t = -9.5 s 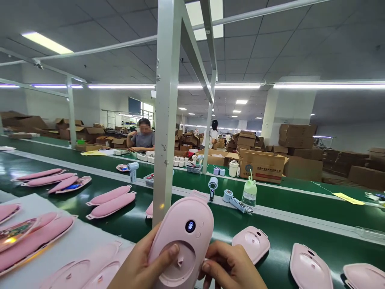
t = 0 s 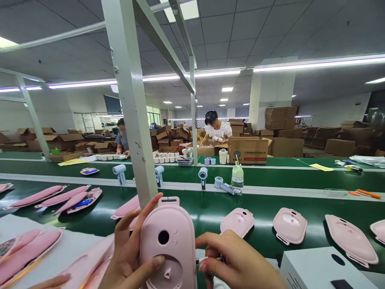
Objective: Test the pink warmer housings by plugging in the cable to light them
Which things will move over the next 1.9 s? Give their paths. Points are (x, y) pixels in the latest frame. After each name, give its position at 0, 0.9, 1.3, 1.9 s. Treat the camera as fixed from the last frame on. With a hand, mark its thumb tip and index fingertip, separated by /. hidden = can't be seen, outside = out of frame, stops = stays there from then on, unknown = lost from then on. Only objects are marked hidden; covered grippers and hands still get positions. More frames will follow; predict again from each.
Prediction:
pink warmer housing: (174, 249) (166, 242) (162, 241) (166, 251)
white charging cable: (203, 260) (193, 254) (192, 246) (198, 231)
right hand: (200, 263)/(187, 258) (188, 257)/(181, 260) (188, 252)/(186, 264) (185, 230)/(184, 216)

